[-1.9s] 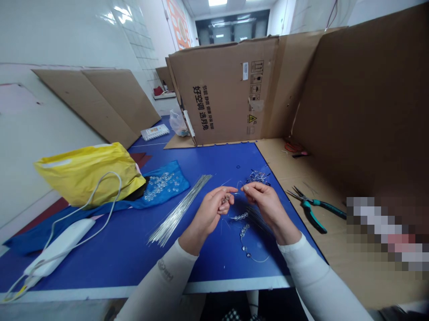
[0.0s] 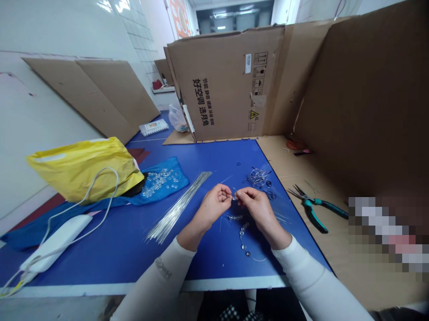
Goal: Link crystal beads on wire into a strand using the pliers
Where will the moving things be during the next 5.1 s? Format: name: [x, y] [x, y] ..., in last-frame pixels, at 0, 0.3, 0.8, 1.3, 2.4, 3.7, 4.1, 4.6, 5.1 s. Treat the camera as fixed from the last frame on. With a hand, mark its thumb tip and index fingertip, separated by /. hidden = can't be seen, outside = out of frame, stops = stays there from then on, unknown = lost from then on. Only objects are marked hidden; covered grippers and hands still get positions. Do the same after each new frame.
left hand: [232, 200]/[231, 193] [233, 200]/[232, 191] [234, 199]/[235, 195] [235, 200]/[235, 197] [236, 197]/[235, 197] [235, 198]/[234, 198] [236, 201]/[235, 201] stops
right hand: [237, 192]/[236, 198] [238, 192]/[237, 196] [238, 191]/[238, 196] [240, 191]/[239, 195] [240, 193]/[239, 196] [241, 193]/[239, 195] [241, 198]/[248, 203] stops

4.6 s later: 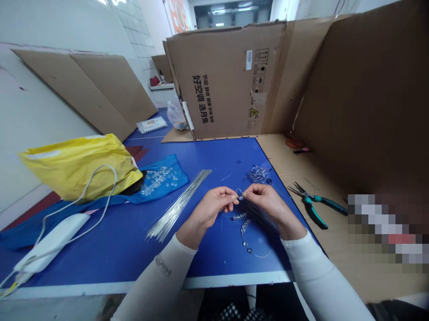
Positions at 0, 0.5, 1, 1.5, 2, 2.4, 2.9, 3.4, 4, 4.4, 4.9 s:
right hand: [243, 193]/[249, 200] [243, 192]/[248, 199] [242, 193]/[247, 199] [242, 192]/[246, 198] [244, 191]/[249, 198] [243, 191]/[249, 198] [243, 189]/[247, 195] [251, 199]/[248, 196] [246, 189]/[246, 191] [247, 186]/[247, 189] [243, 187]/[244, 191]

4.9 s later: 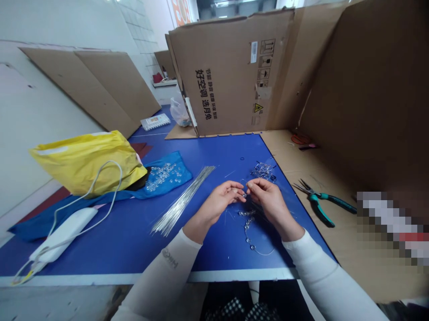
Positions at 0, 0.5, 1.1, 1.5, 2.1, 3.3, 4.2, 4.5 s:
wire strand with crystal beads: [246, 212] [246, 210] [243, 212] [242, 211] [240, 214] [236, 207] [234, 213] [236, 216]
teal and black pliers: [318, 200] [318, 200] [318, 200] [318, 200] [318, 200] [314, 198] [301, 211] [276, 211]
right hand: [247, 184]/[248, 187] [252, 183]/[253, 185] [250, 186]/[251, 190] [250, 186]/[250, 191] [249, 186]/[249, 190] [307, 203]/[309, 189] [301, 220]/[302, 202] [278, 218]/[276, 199]

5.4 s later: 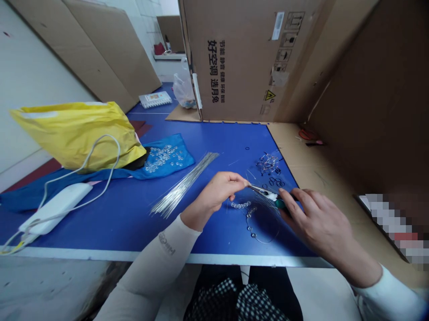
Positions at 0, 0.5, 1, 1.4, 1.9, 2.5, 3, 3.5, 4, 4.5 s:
wire strand with crystal beads: [241, 204] [242, 204] [244, 206] [243, 205] [244, 199] [243, 206] [245, 213] [245, 215] [245, 220] [250, 215]
teal and black pliers: [278, 201] [278, 200] [281, 203] [283, 206] [285, 207] [290, 210] [290, 207] [291, 210] [293, 212] [295, 212]
left hand: [251, 183]/[250, 188] [252, 183]/[250, 187] [252, 184]/[253, 185] [253, 184]/[255, 186] [252, 186]/[255, 187] [252, 186]/[255, 188] [254, 192]/[257, 195] [255, 195]/[256, 198] [257, 198]/[258, 201] [258, 196]/[261, 197]
right hand: [282, 208]/[281, 192] [283, 209]/[280, 193] [281, 211]/[280, 194] [282, 211]/[276, 204] [285, 215]/[276, 208] [292, 223]/[290, 203] [293, 220]/[287, 199] [293, 223]/[285, 204] [296, 223]/[286, 205] [295, 220]/[287, 208]

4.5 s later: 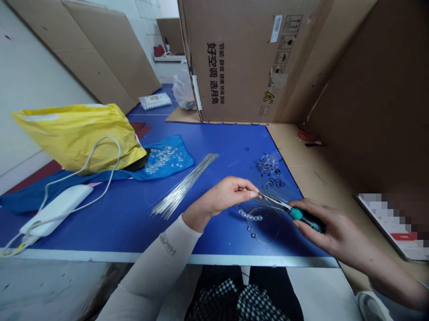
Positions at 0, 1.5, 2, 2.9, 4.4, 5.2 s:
wire strand with crystal beads: [250, 216] [251, 211] [249, 210] [253, 201] [258, 205] [260, 208]
teal and black pliers: [294, 212] [295, 212] [295, 212] [325, 197] [330, 199] [330, 199]
left hand: [258, 196]/[261, 197] [258, 194]/[260, 198] [259, 195]/[259, 198] [252, 178]/[253, 180] [256, 181]/[259, 183] [250, 174]/[254, 177]
right hand: [295, 220]/[286, 208] [297, 223]/[290, 206] [296, 223]/[289, 207] [317, 199]/[321, 190] [269, 188]/[266, 184] [267, 189]/[263, 184]

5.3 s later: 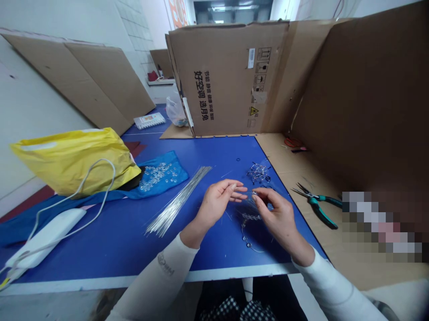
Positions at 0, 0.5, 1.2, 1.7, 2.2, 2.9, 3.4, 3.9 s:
left hand: [238, 183]/[243, 186] [239, 186]/[243, 191] [234, 190]/[240, 178] [241, 194]/[241, 197] [240, 187]/[243, 195] [242, 191]/[243, 201] [241, 189]/[242, 196] [241, 190]/[243, 197]

